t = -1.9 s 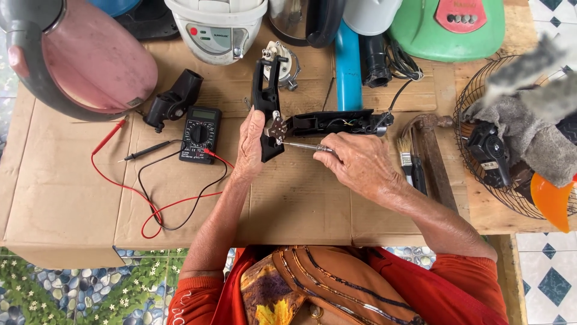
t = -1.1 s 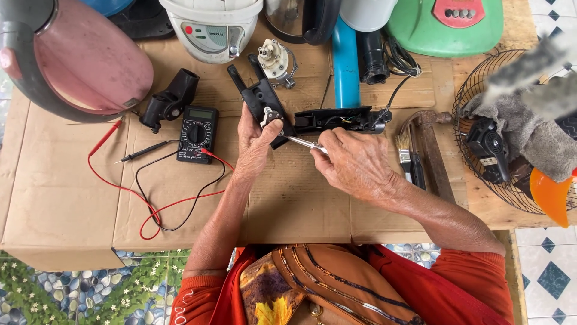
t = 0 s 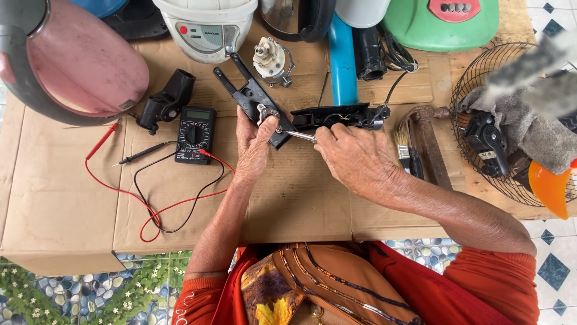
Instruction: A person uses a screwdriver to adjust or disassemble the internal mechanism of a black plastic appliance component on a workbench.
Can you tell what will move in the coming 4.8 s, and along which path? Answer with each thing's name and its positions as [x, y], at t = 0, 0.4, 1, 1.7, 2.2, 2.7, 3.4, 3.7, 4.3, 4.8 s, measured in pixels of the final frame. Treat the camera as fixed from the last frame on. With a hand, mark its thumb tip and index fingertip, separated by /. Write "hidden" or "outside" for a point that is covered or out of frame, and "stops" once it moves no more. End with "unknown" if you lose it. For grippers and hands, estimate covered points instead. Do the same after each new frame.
slim metal screwdriver: [315, 139] [311, 140] [312, 133] [315, 135] [316, 135] [317, 137] [310, 139] [307, 141] [313, 120] [311, 121]
left hand: [276, 114]/[261, 97] [268, 114]/[254, 101] [278, 117]/[265, 102] [281, 119]/[273, 105] [279, 120]/[269, 106] [278, 120]/[270, 106] [277, 121]/[268, 110] [274, 124]/[265, 112] [281, 127]/[271, 117] [282, 128]/[272, 118]
right hand: [323, 145]/[330, 144] [319, 144]/[319, 136] [322, 136]/[319, 128] [316, 139]/[319, 131] [317, 142]/[325, 138] [317, 144]/[325, 141] [314, 146]/[316, 139] [307, 143]/[310, 143] [320, 125]/[326, 116] [317, 128]/[323, 117]

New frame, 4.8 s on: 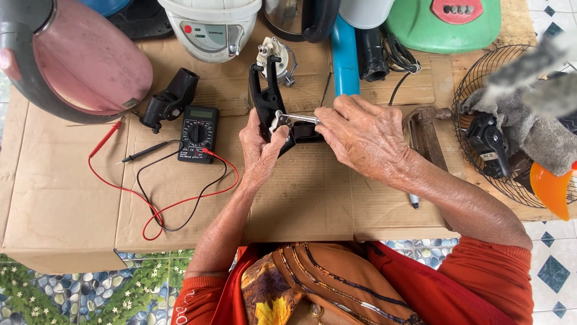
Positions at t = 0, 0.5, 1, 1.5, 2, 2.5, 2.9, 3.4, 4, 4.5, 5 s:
black forked plastic cover with rotary switch: [270, 109] [272, 110] [269, 110] [272, 111] [273, 112] [274, 113] [277, 114] [275, 114] [246, 103] [246, 104] [252, 103]
slim metal screwdriver: [314, 119] [315, 120] [307, 124] [316, 126] [315, 126] [315, 128] [316, 129] [311, 122] [340, 146] [337, 143] [333, 145]
long black fan neck housing with cord: [323, 132] [323, 132] [323, 150] [329, 149] [329, 149] [329, 149] [329, 149] [329, 149] [337, 145] stops
left hand: [284, 127]/[275, 116] [285, 130]/[275, 122] [280, 128]/[271, 118] [282, 129]/[275, 121] [282, 130]/[277, 122] [283, 130]/[277, 123] [286, 132]/[280, 123] [287, 131]/[280, 124] [261, 114]/[252, 105] [261, 115]/[252, 105] [268, 116]/[260, 105]
right hand: [320, 126]/[326, 116] [321, 126]/[325, 117] [308, 126]/[308, 120] [323, 133]/[325, 122] [321, 135]/[324, 123] [321, 135]/[323, 129] [327, 132]/[322, 128] [327, 124]/[324, 118] [344, 167]/[343, 130] [343, 157]/[344, 136] [338, 162]/[339, 133]

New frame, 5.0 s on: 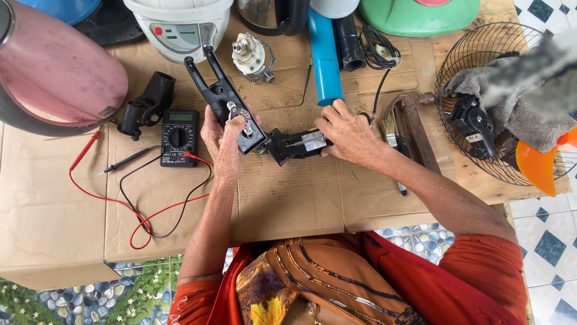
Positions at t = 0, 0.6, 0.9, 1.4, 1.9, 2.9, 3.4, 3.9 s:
black forked plastic cover with rotary switch: [226, 104] [225, 103] [227, 103] [251, 109] [256, 112] [258, 112] [257, 112] [261, 115]
slim metal screwdriver: [317, 139] [309, 108] [309, 86] [322, 88] [285, 99] [297, 115] [300, 117] [302, 123]
long black fan neck housing with cord: [320, 140] [311, 113] [309, 93] [312, 91] stops
blue plastic pipe: [325, 57] [324, 47] [322, 31] stops
left hand: [244, 116]/[235, 104] [243, 115]/[234, 104] [240, 116]/[235, 111] [263, 120]/[259, 111] [264, 125]/[255, 112] [272, 126]/[262, 112] [270, 127]/[261, 115] [271, 131]/[263, 121]
right hand: [324, 155]/[322, 126] [318, 129]/[321, 101] [315, 110]/[322, 80] [314, 95]/[331, 79] [299, 105]/[299, 102] [302, 113]/[303, 112] [304, 112]/[306, 120] [298, 125]/[306, 125]

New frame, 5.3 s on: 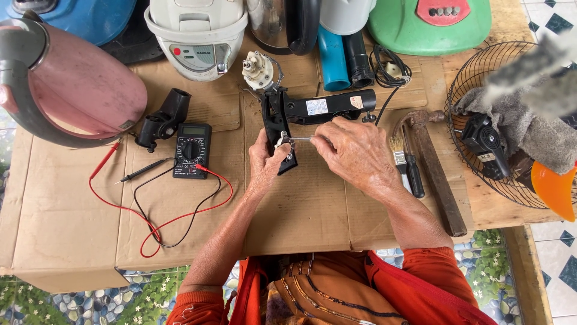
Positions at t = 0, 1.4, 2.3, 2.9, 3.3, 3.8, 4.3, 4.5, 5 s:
black forked plastic cover with rotary switch: [279, 133] [274, 129] [274, 129] [274, 127] [273, 128] [273, 128] [268, 126] stops
left hand: [287, 148]/[280, 136] [282, 138]/[280, 123] [280, 142]/[275, 123] [286, 143]/[279, 122] [290, 144]/[279, 121] [289, 144]/[281, 127] [287, 140]/[276, 122] stops
right hand: [314, 136]/[322, 140] [310, 138]/[312, 138] [315, 146]/[318, 142] [314, 146]/[317, 143] [314, 145]/[318, 143] [307, 157]/[312, 156] [310, 147]/[318, 144] stops

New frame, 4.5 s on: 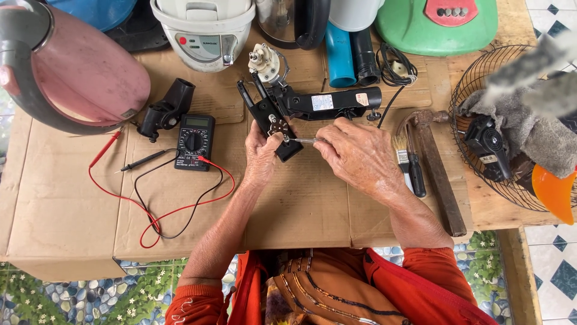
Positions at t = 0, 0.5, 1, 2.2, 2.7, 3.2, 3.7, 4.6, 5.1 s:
black forked plastic cover with rotary switch: [270, 119] [271, 120] [270, 121] [275, 120] [281, 121] [286, 126] [284, 125] [280, 124] [282, 129]
slim metal screwdriver: [314, 141] [315, 142] [310, 147] [312, 143] [327, 139] [335, 135] [334, 131] [332, 128] [324, 135]
left hand: [287, 132]/[277, 116] [288, 134]/[278, 116] [288, 134]/[277, 119] [275, 130]/[278, 112] [284, 137]/[285, 115] [299, 142]/[288, 116] [297, 145]/[282, 114] [298, 139]/[285, 103] [296, 139]/[289, 116]
right hand: [318, 142]/[323, 140] [316, 142]/[322, 142] [310, 151]/[315, 151] [324, 146]/[324, 149] [333, 143]/[338, 138] [341, 141]/[352, 134] [338, 135]/[345, 131] [339, 135]/[339, 121] [319, 141]/[316, 135]

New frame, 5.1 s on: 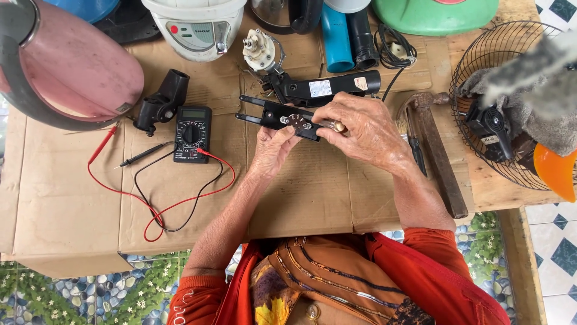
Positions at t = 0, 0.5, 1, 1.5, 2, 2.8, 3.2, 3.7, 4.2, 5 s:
black forked plastic cover with rotary switch: [280, 117] [278, 118] [283, 121] [289, 120] [288, 119] [289, 130] [293, 126] stops
slim metal screwdriver: [324, 122] [316, 128] [314, 124] [316, 107] [317, 107] [316, 117] [327, 111] [325, 111] [338, 124] [336, 125]
left hand: [295, 127]/[287, 105] [295, 129]/[287, 114] [295, 131]/[288, 122] [297, 128]/[285, 120] [299, 144]/[273, 129] [302, 140]/[289, 119] [310, 136]/[299, 116] stops
right hand: [318, 128]/[315, 122] [303, 128]/[307, 122] [304, 124]/[308, 121] [308, 111]/[311, 108] [308, 112]/[311, 108] [307, 123]/[310, 119] [317, 116]/[319, 112] [317, 115]/[319, 111] [329, 123]/[331, 117] [331, 120]/[334, 119]

